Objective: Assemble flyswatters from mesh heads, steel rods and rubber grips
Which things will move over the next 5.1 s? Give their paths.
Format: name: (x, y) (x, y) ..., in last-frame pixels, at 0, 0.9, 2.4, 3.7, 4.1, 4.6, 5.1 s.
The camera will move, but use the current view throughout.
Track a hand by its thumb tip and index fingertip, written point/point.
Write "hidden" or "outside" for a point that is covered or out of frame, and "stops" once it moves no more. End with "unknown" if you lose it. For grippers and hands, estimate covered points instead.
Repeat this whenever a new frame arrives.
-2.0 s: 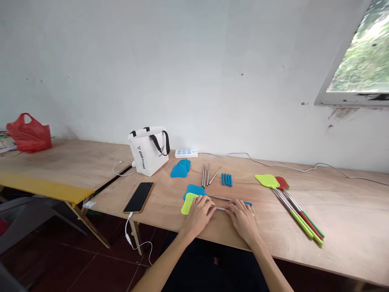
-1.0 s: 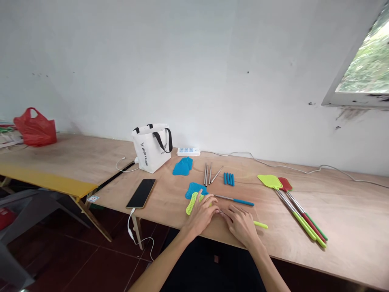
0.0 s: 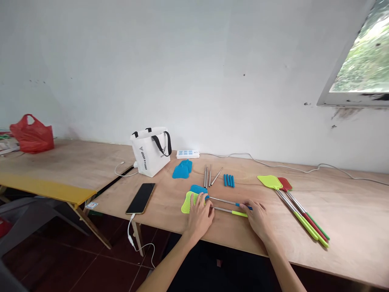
blue flyswatter: (219, 200) (211, 197) (212, 209) (190, 194) (216, 215) (211, 207) (211, 202)
left hand: (211, 208)/(212, 209) (208, 193)/(216, 197) (213, 199)/(224, 206) (162, 177)/(170, 186) (209, 203)/(222, 213) (199, 192)/(206, 203) (193, 188)/(203, 197)
right hand: (242, 204)/(241, 208) (229, 210)/(224, 209) (225, 214)/(221, 222) (248, 211)/(251, 222) (225, 215)/(222, 221) (227, 217)/(228, 225) (256, 214)/(260, 226)

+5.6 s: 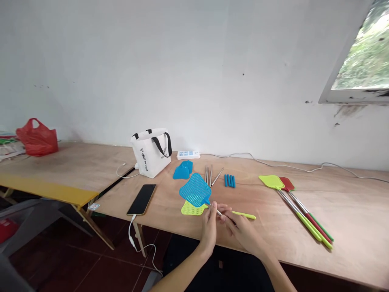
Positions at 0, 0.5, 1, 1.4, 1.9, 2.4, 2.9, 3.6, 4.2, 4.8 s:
lime green flyswatter: (218, 210) (218, 210) (218, 210) (216, 207) (215, 207) (215, 207) (217, 207) (219, 201) stops
left hand: (215, 201)/(226, 207) (240, 228)/(241, 244) (235, 230)/(234, 240) (212, 208)/(212, 211) (210, 212)/(208, 215) (204, 209)/(203, 212) (210, 211)/(209, 212) (208, 206)/(215, 201) (218, 214)/(217, 217) (218, 214)/(217, 216)
right hand: (223, 216)/(222, 226) (234, 219)/(233, 221) (227, 214)/(224, 216) (228, 212)/(223, 215) (228, 213)/(223, 215) (229, 212)/(224, 214) (228, 212)/(225, 215) (235, 214)/(226, 206) (235, 214)/(236, 201) (238, 214)/(241, 200)

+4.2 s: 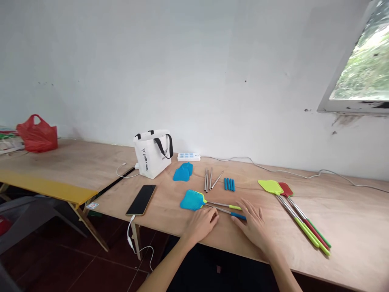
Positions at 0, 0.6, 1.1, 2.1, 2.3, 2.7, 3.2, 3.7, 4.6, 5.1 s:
left hand: (217, 217)/(216, 220) (217, 217)/(217, 219) (217, 217)/(217, 220) (195, 199)/(194, 195) (195, 199)/(194, 195) (193, 200)/(195, 193) (191, 200)/(194, 195) (192, 199)/(194, 194) (192, 199)/(194, 194) (192, 196)/(190, 186)
right hand: (234, 217)/(235, 204) (237, 218)/(240, 204) (235, 218)/(237, 205) (245, 216)/(246, 205) (244, 216)/(244, 205) (245, 216)/(244, 205) (245, 214)/(244, 205) (245, 214)/(244, 206) (244, 215)/(242, 208) (244, 215)/(240, 212)

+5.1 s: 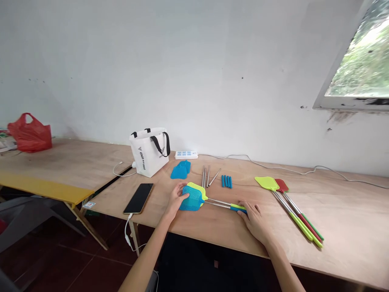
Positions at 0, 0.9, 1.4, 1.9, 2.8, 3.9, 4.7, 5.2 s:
blue flyswatter: (213, 204) (236, 184) (268, 199) (266, 199) (271, 204) stops
lime green flyswatter: (215, 200) (239, 183) (273, 199) (270, 198) (276, 204) stops
steel rod: (208, 176) (208, 176) (208, 176) (208, 176) (208, 176) (212, 192) (216, 216) (200, 212)
steel rod: (214, 177) (214, 177) (214, 177) (214, 177) (214, 177) (215, 192) (220, 216) (201, 210)
left hand: (190, 193)/(187, 184) (182, 182)/(181, 178) (193, 199)/(196, 200) (193, 199)/(197, 200) (206, 204)/(208, 194) (228, 217)/(223, 203) (215, 226)/(229, 225) (216, 213)/(212, 211)
right hand: (241, 211)/(237, 208) (251, 203)/(247, 194) (276, 212)/(274, 200) (273, 209)/(269, 202) (247, 212)/(244, 204) stops

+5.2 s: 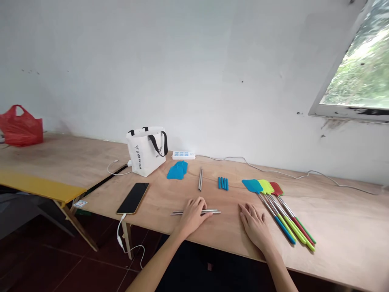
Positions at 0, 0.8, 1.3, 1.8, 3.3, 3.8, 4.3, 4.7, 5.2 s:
steel rod: (196, 213) (196, 213) (196, 216) (197, 216) (154, 195) (178, 201) (177, 202) (178, 202) (180, 204)
steel rod: (198, 211) (196, 211) (196, 213) (200, 213) (269, 217) (269, 227) (261, 228) (257, 225) (256, 226)
left hand: (212, 214)/(207, 212) (208, 213)/(207, 212) (212, 215)/(206, 214) (208, 210)/(211, 215) (130, 174)/(144, 195) (181, 181)/(178, 198) (180, 182)/(178, 197) (182, 183)/(180, 198) (186, 186)/(181, 201)
right hand: (243, 214)/(240, 206) (225, 192)/(224, 184) (230, 192)/(229, 185) (231, 192)/(229, 186) (289, 204)/(281, 207) (286, 204)/(284, 227) (268, 206)/(270, 229) (261, 203)/(264, 223) (257, 203)/(261, 222)

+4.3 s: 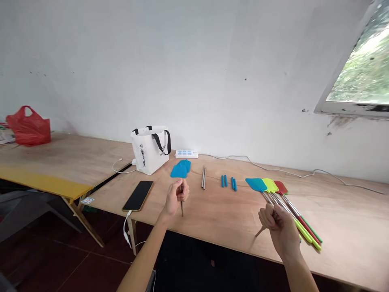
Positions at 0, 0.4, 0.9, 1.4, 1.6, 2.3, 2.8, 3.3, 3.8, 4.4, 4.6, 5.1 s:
steel rod: (182, 199) (183, 199) (184, 201) (182, 201) (192, 203) (200, 221) (200, 221) (200, 221) (197, 208) (204, 215) (195, 205) (191, 203)
steel rod: (266, 225) (262, 223) (261, 223) (244, 220) (244, 219) (237, 228) (237, 229) (237, 229) (252, 217) (246, 216) (251, 217) (262, 219)
left hand: (184, 179)/(183, 194) (186, 180)/(184, 196) (190, 183)/(185, 198) (187, 182)/(183, 196) (203, 192)/(196, 206) (224, 237)/(218, 239) (227, 236)/(217, 237) (227, 236)/(217, 237) (215, 201)/(205, 213) (223, 211)/(211, 218) (208, 197)/(201, 208) (192, 189)/(197, 182)
right hand: (273, 204)/(275, 226) (266, 201)/(269, 221) (262, 201)/(266, 220) (234, 210)/(247, 226) (234, 210)/(247, 225) (215, 221)/(225, 234) (216, 220)/(222, 232) (216, 220)/(223, 233) (256, 206)/(253, 225) (244, 205)/(246, 220) (253, 202)/(253, 219) (278, 203)/(270, 211)

